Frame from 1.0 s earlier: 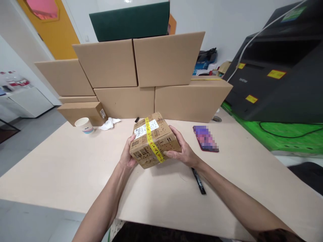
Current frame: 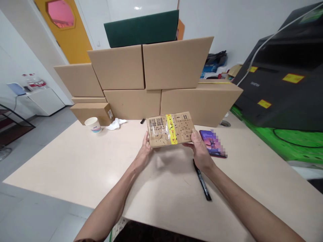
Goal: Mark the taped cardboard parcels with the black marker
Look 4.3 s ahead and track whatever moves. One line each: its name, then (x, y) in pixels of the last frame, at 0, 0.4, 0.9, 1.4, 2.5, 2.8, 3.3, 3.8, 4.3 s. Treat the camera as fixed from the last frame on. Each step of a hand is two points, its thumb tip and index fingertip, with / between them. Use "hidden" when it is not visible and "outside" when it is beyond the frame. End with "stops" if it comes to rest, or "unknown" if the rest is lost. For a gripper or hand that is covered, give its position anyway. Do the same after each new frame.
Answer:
small cardboard parcel with yellow tape: (171, 130) (167, 131) (167, 138) (166, 141) (166, 140) (167, 140) (168, 141) stops
black marker: (202, 180) (202, 180) (202, 180) (202, 180) (224, 167) (216, 178) (206, 176) (209, 168) (204, 165)
left hand: (149, 145)/(150, 131) (160, 161)/(143, 127) (158, 160)/(144, 124) (155, 159)/(144, 125) (156, 160)/(142, 126) (156, 159)/(143, 127) (156, 158)/(144, 127) (158, 158)/(146, 129) (157, 158)/(147, 129)
right hand: (192, 133)/(182, 126) (185, 134)/(178, 126) (187, 142)/(180, 131) (198, 156)/(189, 148) (188, 156)/(192, 156) (186, 157)/(184, 158) (182, 153)/(180, 158) (187, 147)/(186, 151) (185, 147)/(184, 149)

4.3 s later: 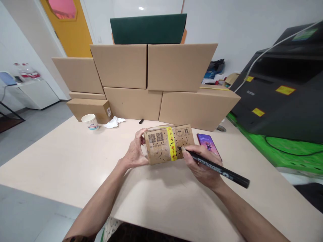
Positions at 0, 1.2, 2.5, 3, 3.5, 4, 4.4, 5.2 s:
small cardboard parcel with yellow tape: (170, 144) (167, 143) (167, 144) (164, 139) (158, 140) (159, 140) (164, 139) (164, 139)
black marker: (216, 168) (197, 177) (189, 177) stops
smartphone with lit screen: (209, 147) (209, 147) (206, 145) (207, 151) (171, 158) (171, 160) (206, 146) (206, 151)
right hand: (186, 149)/(185, 151) (200, 167)/(187, 167) (199, 144)/(208, 144) (216, 151)/(212, 155) (186, 155)/(187, 162) (190, 155)/(191, 162) (211, 142)/(215, 152) (206, 149)/(216, 153)

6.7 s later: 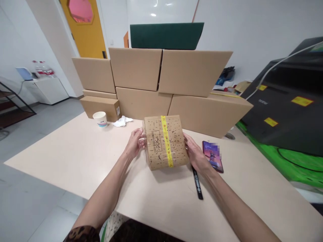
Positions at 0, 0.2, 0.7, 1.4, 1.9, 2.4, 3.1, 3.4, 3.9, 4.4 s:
small cardboard parcel with yellow tape: (166, 142) (168, 138) (166, 141) (168, 138) (177, 132) (170, 137) (178, 136) (180, 135) (179, 138) (178, 141)
left hand: (143, 127)/(142, 129) (147, 130)/(146, 130) (153, 134)/(151, 129) (150, 135)/(154, 126) (155, 143)/(153, 124) (150, 132)/(150, 127) (157, 142)/(154, 126) (164, 151)/(162, 130) (156, 145)/(156, 125) (167, 156)/(166, 133)
right hand: (186, 139)/(178, 132) (186, 137)/(180, 135) (193, 136)/(187, 135) (201, 137)/(195, 129) (204, 134)/(193, 130) (191, 138)/(186, 130) (195, 134)/(187, 132) (196, 132)/(188, 133) (189, 136)/(182, 139) (191, 134)/(181, 135)

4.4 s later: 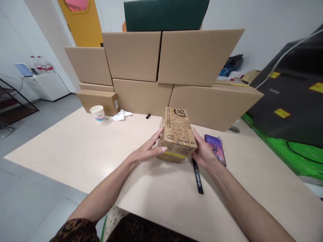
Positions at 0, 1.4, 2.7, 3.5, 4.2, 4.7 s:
small cardboard parcel with yellow tape: (177, 134) (175, 132) (167, 137) (167, 125) (175, 128) (172, 119)
left hand: (165, 150)/(165, 126) (150, 131)/(152, 117) (166, 154)/(167, 132) (156, 137)/(155, 119) (160, 137)/(158, 124) (147, 131)/(158, 126)
right hand: (192, 127)/(181, 129) (186, 139)/(187, 125) (180, 148)/(182, 125) (180, 143)/(176, 128) (187, 135)/(185, 128) (198, 139)/(188, 128)

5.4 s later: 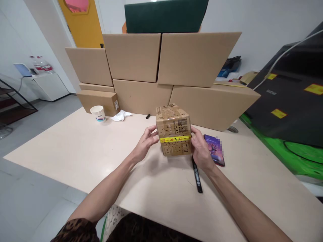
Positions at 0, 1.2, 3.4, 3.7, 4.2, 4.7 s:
small cardboard parcel with yellow tape: (174, 131) (172, 131) (177, 140) (181, 137) (171, 134) (168, 131)
left hand: (158, 137)/(159, 127) (166, 141)/(161, 129) (156, 147)/(153, 117) (163, 158)/(155, 119) (154, 149)/(161, 129) (157, 144)/(153, 124)
right hand: (191, 136)/(185, 126) (183, 135)/(185, 126) (192, 140)/(189, 121) (193, 147)/(190, 119) (198, 126)/(188, 125) (186, 132)/(186, 133)

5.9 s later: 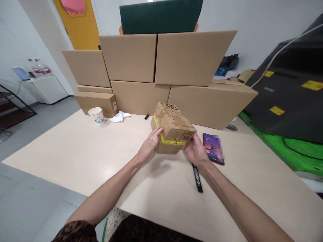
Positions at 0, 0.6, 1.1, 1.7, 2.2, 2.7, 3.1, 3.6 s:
small cardboard parcel with yellow tape: (173, 128) (173, 126) (175, 130) (168, 131) (180, 132) (170, 137) (165, 140) (169, 136)
left hand: (158, 137)/(164, 129) (162, 150)/(160, 125) (164, 151)/(157, 123) (160, 137)/(151, 119) (162, 142)/(160, 130) (158, 152)/(153, 122) (152, 150)/(161, 130) (150, 151)/(145, 120)
right hand: (193, 129)/(181, 126) (210, 123)/(186, 122) (198, 128)/(185, 121) (188, 139)/(183, 122) (191, 137)/(189, 120) (186, 145)/(179, 129) (176, 150)/(169, 135) (207, 136)/(202, 134)

